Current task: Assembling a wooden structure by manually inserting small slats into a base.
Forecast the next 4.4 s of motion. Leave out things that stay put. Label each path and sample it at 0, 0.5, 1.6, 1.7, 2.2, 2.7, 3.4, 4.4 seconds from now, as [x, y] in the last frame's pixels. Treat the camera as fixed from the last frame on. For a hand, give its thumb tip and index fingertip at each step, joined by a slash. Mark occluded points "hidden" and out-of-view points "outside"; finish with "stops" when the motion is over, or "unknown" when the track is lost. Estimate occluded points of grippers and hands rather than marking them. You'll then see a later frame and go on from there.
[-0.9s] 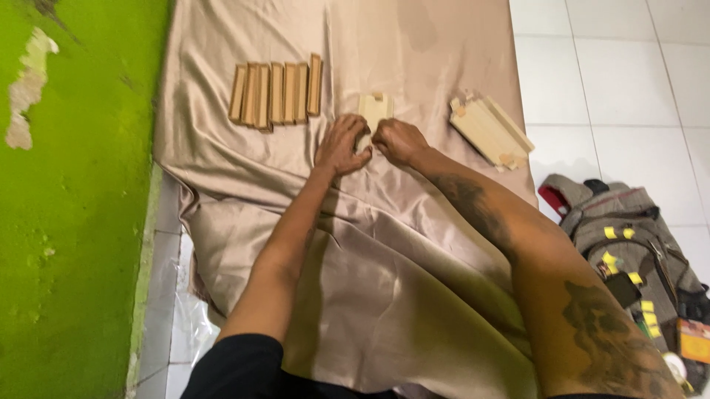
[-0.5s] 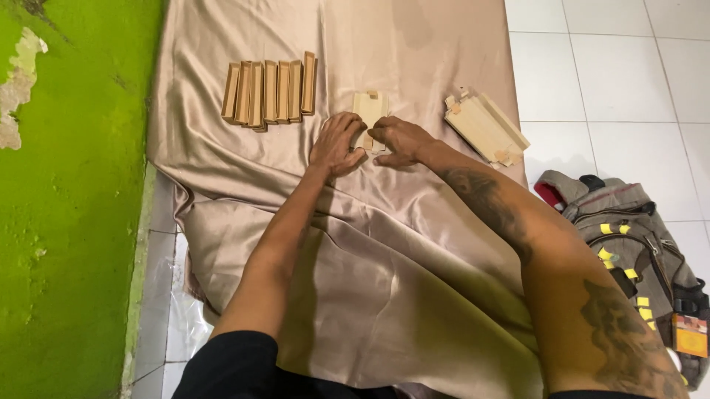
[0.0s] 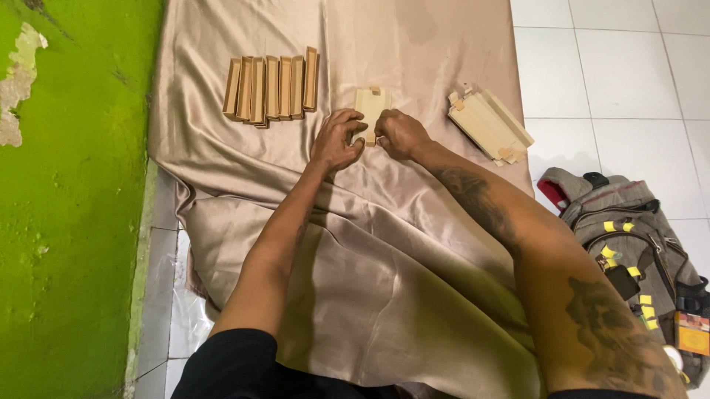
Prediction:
flat beige cardboard box blank: [373, 116] [367, 116] [391, 150] [390, 150] [391, 144] stops
left hand: [360, 142]/[366, 128] [359, 132]/[360, 129] [371, 143]/[368, 132] [373, 147]/[368, 133] [372, 158]/[366, 136] [372, 158]/[370, 127] [368, 138]/[358, 139] [393, 180]/[378, 153]
right hand: [379, 142]/[380, 136] [383, 145]/[375, 135] [391, 141]/[381, 113] [390, 141]/[384, 123] [388, 140]/[374, 109] [406, 155]/[410, 154] [409, 151]/[414, 147] [392, 164]/[394, 154]

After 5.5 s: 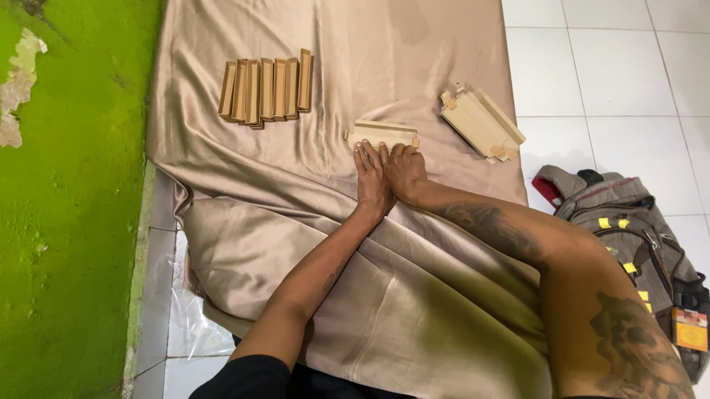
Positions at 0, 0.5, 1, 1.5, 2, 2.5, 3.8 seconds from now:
flat beige cardboard box blank: [384, 137] [386, 137] [382, 134] [380, 139] [384, 136] [404, 127] [388, 139]
left hand: [392, 175]/[383, 145] [388, 175]/[380, 144] [394, 184]/[379, 147] [385, 186]/[380, 148] [388, 193]/[380, 148] [385, 150]/[367, 129] [380, 164]/[375, 145]
right hand: [391, 164]/[387, 146] [389, 163]/[396, 155] [401, 163]/[408, 160] [396, 157]/[402, 155] [398, 138]/[398, 128] [399, 147]/[403, 138] [395, 163]/[394, 153]

